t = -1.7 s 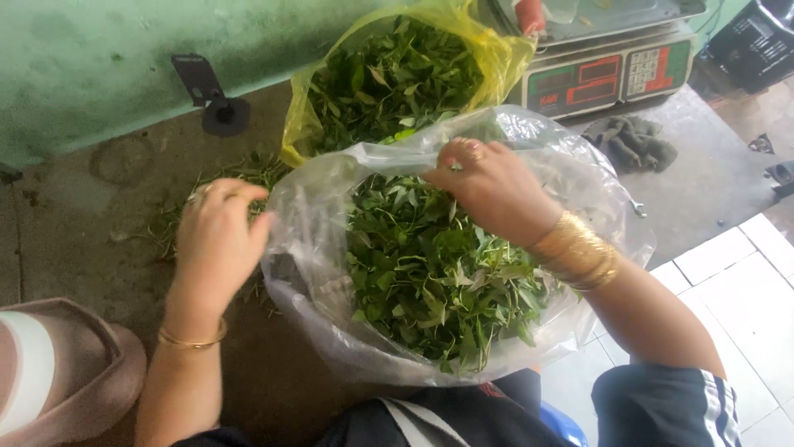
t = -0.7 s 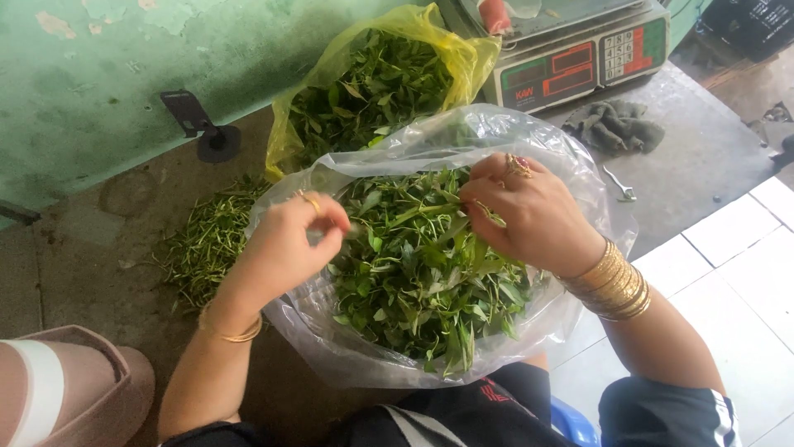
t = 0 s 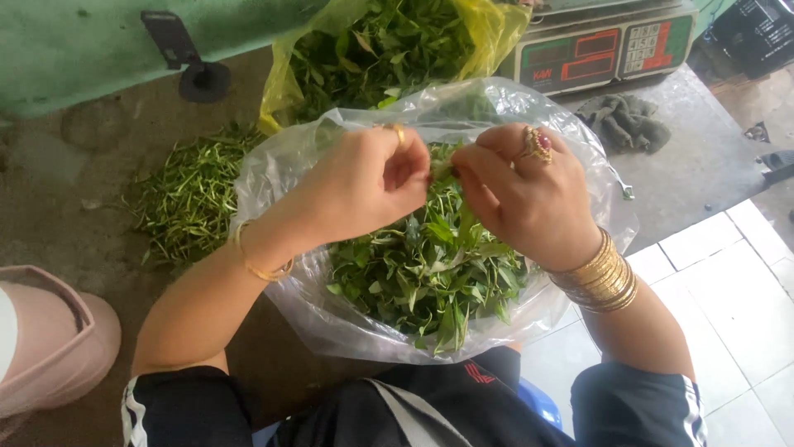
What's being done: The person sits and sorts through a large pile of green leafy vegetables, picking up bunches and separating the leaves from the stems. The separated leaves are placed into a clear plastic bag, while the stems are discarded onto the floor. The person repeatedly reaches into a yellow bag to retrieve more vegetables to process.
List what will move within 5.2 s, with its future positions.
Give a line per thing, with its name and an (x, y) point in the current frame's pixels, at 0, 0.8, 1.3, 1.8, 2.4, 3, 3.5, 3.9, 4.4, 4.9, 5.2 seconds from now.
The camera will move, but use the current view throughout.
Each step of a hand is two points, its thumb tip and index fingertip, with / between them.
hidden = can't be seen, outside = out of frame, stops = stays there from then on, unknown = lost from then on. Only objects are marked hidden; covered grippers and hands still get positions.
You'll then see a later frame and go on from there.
leafy green sprig: hidden hidden (424, 215) (454, 226) (453, 198) hidden hidden hidden hidden hidden hidden
leafy green sprig: hidden hidden hidden hidden hidden (421, 170) (414, 188) (415, 185) (425, 199) hidden hidden
left hand: (425, 183)/(418, 190) (324, 194)/(351, 196) (397, 219)/(405, 218) (393, 178)/(405, 180) (228, 185)/(226, 188) (409, 166)/(411, 160) (405, 187)/(410, 174) (420, 189)/(409, 189) (323, 172)/(331, 181) (324, 180)/(322, 164) (362, 154)/(368, 128)
right hand: (464, 165)/(460, 162) (395, 230)/(394, 229) (441, 203)/(436, 204) (444, 225)/(434, 220) (423, 163)/(442, 160) (437, 173)/(433, 168) (424, 180)/(418, 174) (413, 179)/(415, 180) (453, 167)/(441, 185) (455, 152)/(460, 140) (457, 193)/(454, 134)

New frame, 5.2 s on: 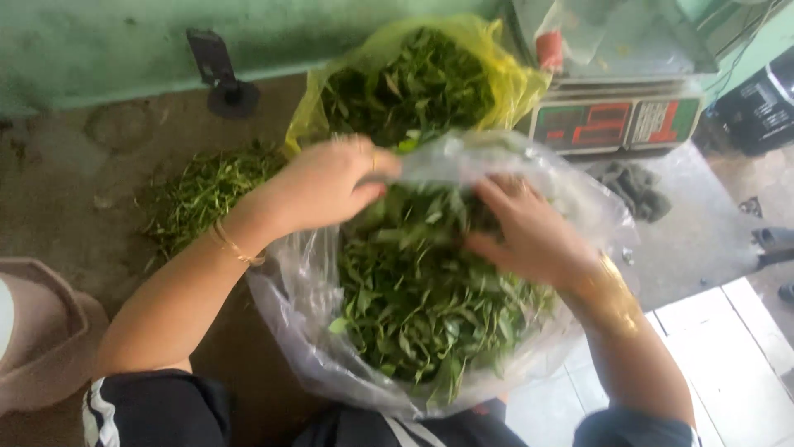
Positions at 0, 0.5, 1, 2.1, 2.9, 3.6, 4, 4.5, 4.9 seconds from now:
bunch of leafy green sprigs: hidden hidden hidden (449, 246) (502, 248) (519, 253) (458, 260) (442, 253) (447, 291)
left hand: (382, 198)/(391, 173) (393, 72)/(396, 74) (424, 67)/(429, 76) (424, 267)/(413, 282) (385, 295)/(397, 276) (365, 253)/(395, 224) (423, 254)/(420, 267) (433, 256)/(413, 267) (442, 276)/(426, 287)
right hand: (468, 244)/(471, 188) (660, 195)/(652, 186) (606, 259)/(592, 250) (475, 265)/(483, 245) (534, 264)/(537, 269) (544, 269)/(538, 264) (475, 280)/(482, 286) (436, 291)/(439, 266) (451, 289)/(439, 288)

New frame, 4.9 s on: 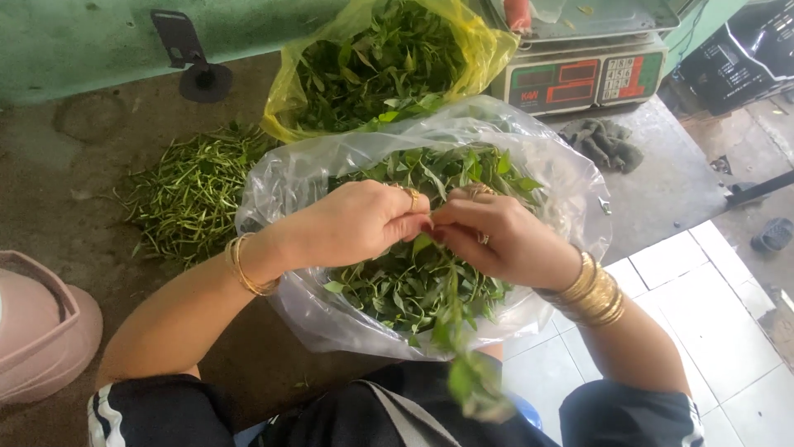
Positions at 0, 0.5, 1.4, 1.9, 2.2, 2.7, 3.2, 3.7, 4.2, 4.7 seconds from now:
clear plastic bag of leaves: (422, 231) (422, 231) (422, 231) (422, 231) (422, 231) (425, 233) (448, 225) (432, 223) (411, 242) (425, 223)
bunch of leafy green sprigs: (434, 236) (423, 217) (416, 211) (337, 194) (185, 185) hidden hidden hidden hidden hidden
bunch of leafy green sprigs: hidden hidden hidden hidden hidden hidden (399, 50) outside outside (460, 177)
left hand: (429, 220)/(415, 237) (410, 202)/(405, 196) (398, 205)/(397, 205) (320, 193)/(324, 216) (173, 173)/(173, 220) (338, 68)/(336, 70) (380, 65)/(388, 56) outside outside (412, 140)/(409, 151)
right hand: (438, 232)/(427, 234) (466, 232)/(445, 227) (451, 212)/(445, 197) (475, 172)/(471, 190) (468, 187)/(469, 174) (500, 161)/(465, 165) (479, 209)/(453, 207) (481, 156)/(466, 153) (484, 58)/(470, 64) (505, 149)/(508, 131)

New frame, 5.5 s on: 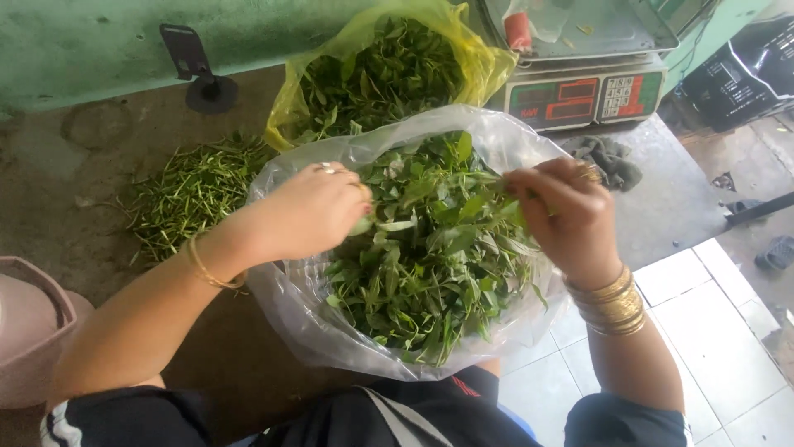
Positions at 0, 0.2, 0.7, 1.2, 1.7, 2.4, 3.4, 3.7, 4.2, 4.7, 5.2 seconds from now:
clear plastic bag of leaves: (419, 243) (419, 243) (419, 243) (419, 243) (419, 243) (419, 243) (419, 243) (419, 243) (409, 243) (429, 244) (446, 241)
leafy green sprig: (494, 189) (488, 187) (441, 177) (456, 214) (451, 193) hidden hidden hidden hidden hidden hidden
leafy green sprig: hidden hidden hidden hidden hidden (469, 254) (428, 189) (389, 138) hidden hidden hidden
left hand: (366, 213)/(358, 212) (355, 227)/(370, 171) (433, 179)/(415, 198) (446, 213)/(435, 234) (448, 185)/(458, 186) (402, 166)/(422, 176) (410, 150)/(412, 161) (388, 126)/(391, 125) (250, 149)/(245, 127) (388, 96)/(390, 71) (396, 34)/(405, 38)
right hand: (517, 186)/(503, 181) (512, 186)/(503, 181) (441, 192)/(446, 155) (473, 207)/(460, 214) (425, 215)/(420, 173) (468, 258)/(474, 263) (430, 212)/(433, 190) (432, 190)/(425, 207) (432, 148)/(425, 116) (421, 238)/(406, 237) (419, 235)/(404, 239)

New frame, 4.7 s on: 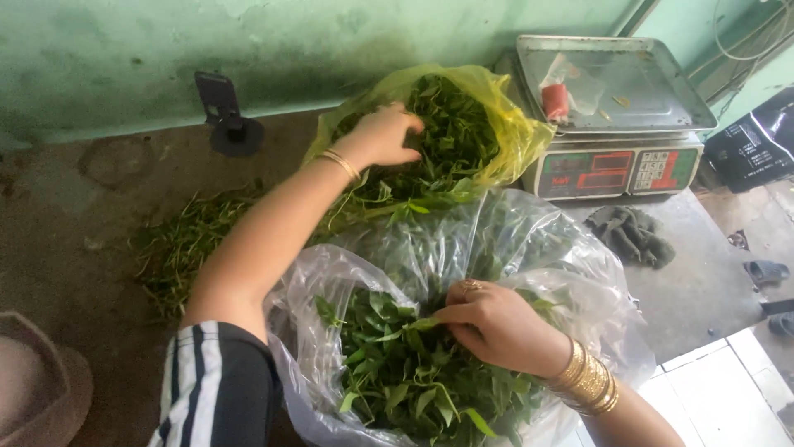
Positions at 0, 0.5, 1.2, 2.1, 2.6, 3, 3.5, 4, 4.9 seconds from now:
clear plastic bag of leaves: (453, 320) (470, 318) (443, 318) (455, 326) stops
bunch of leafy green sprigs: hidden (438, 109) (475, 52) (506, 287) (491, 308) (473, 298) (482, 278) (464, 254) (462, 268)
left hand: (420, 159)/(423, 132) (434, 99)/(442, 103) outside (507, 299)/(500, 270) (411, 285)/(414, 280) (467, 320)/(463, 306) (454, 292)/(448, 284) (436, 277)/(433, 288) (463, 282)/(470, 281)
right hand: (450, 324)/(433, 320) (448, 320)/(430, 322) (505, 163)/(494, 156) (513, 294)/(507, 279) (615, 281)/(616, 283) (491, 306)/(481, 293) (537, 295)/(545, 285) (557, 289)/(554, 295) (488, 305)/(472, 289)

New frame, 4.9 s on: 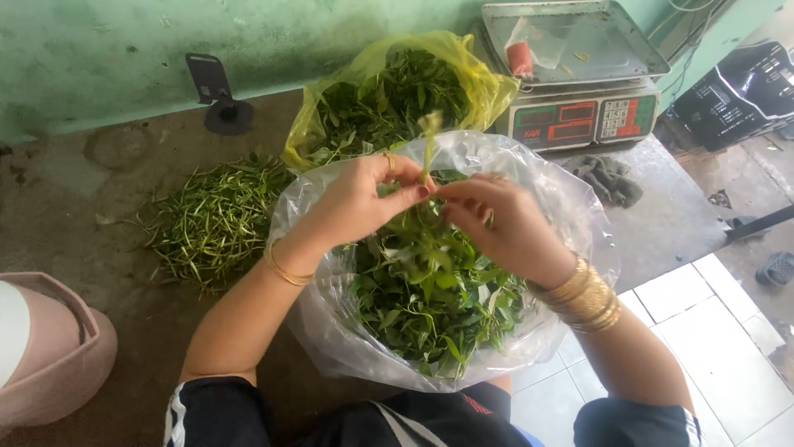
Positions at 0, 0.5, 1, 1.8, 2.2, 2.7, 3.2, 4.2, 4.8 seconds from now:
clear plastic bag of leaves: (439, 263) (439, 263) (439, 263) (439, 263) (439, 263) (431, 247) (433, 271) (433, 271) (446, 266)
bunch of leafy green sprigs: (428, 186) (412, 188) (400, 189) (237, 137) hidden hidden hidden hidden hidden
left hand: (428, 193)/(434, 193) (425, 204)/(428, 204) (405, 194)/(409, 199) (222, 162)/(198, 209) (242, 156)/(226, 165) (288, 195)/(306, 176) (371, 215)/(365, 204) (355, 173)/(359, 146) (371, 275)/(380, 279)
right hand: (451, 213)/(437, 202) (420, 216)/(412, 212) (424, 211)/(413, 211) (458, 206)/(452, 208) (453, 238)/(434, 240) (466, 177)/(456, 158) (462, 304)/(442, 285) (419, 154)/(403, 134) (372, 140)/(361, 92)

